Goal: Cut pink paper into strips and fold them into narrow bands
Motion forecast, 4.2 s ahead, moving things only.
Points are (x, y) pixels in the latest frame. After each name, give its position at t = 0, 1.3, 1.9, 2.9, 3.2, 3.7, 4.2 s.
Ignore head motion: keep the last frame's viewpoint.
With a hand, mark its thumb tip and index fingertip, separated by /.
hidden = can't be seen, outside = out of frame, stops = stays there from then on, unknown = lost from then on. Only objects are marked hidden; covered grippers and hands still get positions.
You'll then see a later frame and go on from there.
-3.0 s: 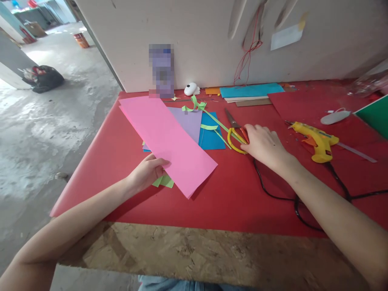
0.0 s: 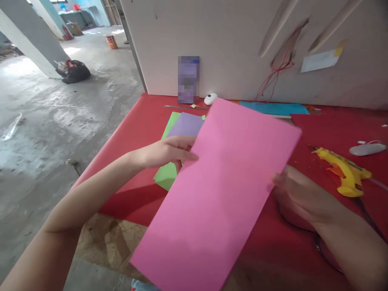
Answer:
pink paper sheet: (219, 194) (235, 181) (239, 181) (231, 212) (239, 216) (254, 227) (250, 232)
left hand: (202, 161)/(205, 159) (239, 137)/(219, 159) unknown
right hand: (256, 175)/(232, 160) (253, 175)/(246, 164) (254, 174)/(255, 160) (223, 176)/(219, 170) (220, 182)/(213, 174) (223, 184)/(216, 177) (222, 190)/(205, 181)

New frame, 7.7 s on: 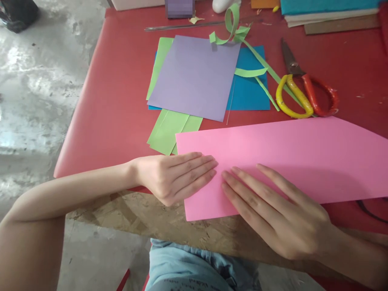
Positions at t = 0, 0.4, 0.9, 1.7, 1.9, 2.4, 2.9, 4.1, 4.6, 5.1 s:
right hand: (251, 214)/(223, 188) (247, 207)/(224, 184) (248, 209)/(224, 185) (244, 205)/(223, 185) (245, 204)/(223, 184) (234, 201)/(215, 183) stops

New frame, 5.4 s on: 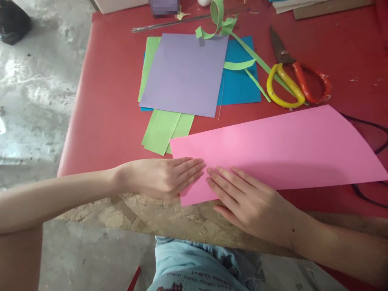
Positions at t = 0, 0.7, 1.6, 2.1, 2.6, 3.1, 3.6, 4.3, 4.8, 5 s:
pink paper sheet: (273, 154) (271, 157) (257, 156) (254, 159) (258, 159) (259, 160) (261, 159) (262, 161) (258, 158) (258, 157)
red and yellow scissors: (290, 74) (290, 74) (290, 74) (290, 74) (290, 74) (290, 74) (289, 72) (306, 71) (188, 91) (186, 92)
black power cord: (364, 192) (364, 192) (364, 192) outside outside (347, 130) stops
left hand: (189, 195)/(202, 174) (217, 178)/(235, 168) (224, 199)/(242, 167) (223, 195)/(240, 168) (223, 192)/(240, 168) stops
right hand: (217, 202)/(208, 179) (213, 207)/(212, 184) (279, 181)/(284, 145) (374, 157)/(366, 143) outside (278, 161)/(269, 149) (272, 89)/(294, 67) (276, 53)/(263, 82) (165, 80)/(176, 105) (170, 89)/(175, 108)

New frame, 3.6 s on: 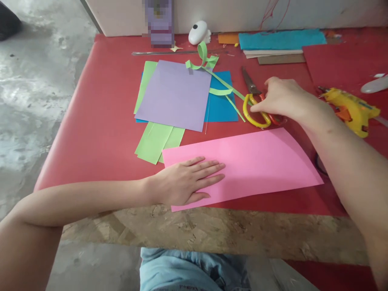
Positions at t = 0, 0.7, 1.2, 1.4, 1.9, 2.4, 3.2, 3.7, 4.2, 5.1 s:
red and yellow scissors: (258, 100) (262, 105) (180, 111) (178, 111) (183, 108) (208, 108) (204, 112) stops
left hand: (210, 197)/(224, 176) (212, 198)/(224, 176) (210, 196)/(225, 176) (210, 196)/(224, 175) (210, 195)/(225, 175) (210, 196)/(225, 175) (206, 191)/(224, 175) (207, 191)/(225, 175) (207, 190)/(225, 175) (207, 194)/(224, 177)
right hand: (246, 112)/(261, 97) (243, 91)/(236, 109) (162, 101)/(170, 120) (165, 107)/(168, 122) (170, 101)/(173, 118) (203, 115)/(208, 104) (190, 206)/(186, 205) (191, 208)/(186, 205) (191, 209)/(185, 205) (189, 204)/(189, 202)

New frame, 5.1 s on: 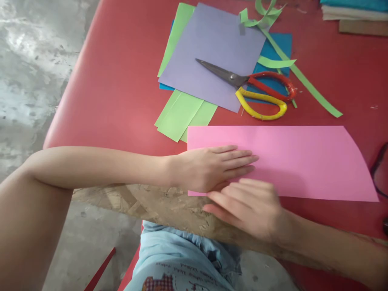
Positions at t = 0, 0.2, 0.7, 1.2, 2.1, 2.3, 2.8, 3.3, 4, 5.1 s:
red and yellow scissors: (250, 86) (250, 86) (232, 87) (199, 98) (219, 83) (222, 83) (225, 86) (225, 86) (221, 83) (219, 85)
right hand: (214, 193)/(213, 190) (269, 98)/(261, 84) (235, 106)/(242, 87) (189, 126)/(203, 96) (203, 104)/(219, 81) (213, 105)/(223, 93) (206, 192)/(209, 198) (205, 192)/(207, 198) (211, 113)/(229, 77) (208, 79)/(226, 90)

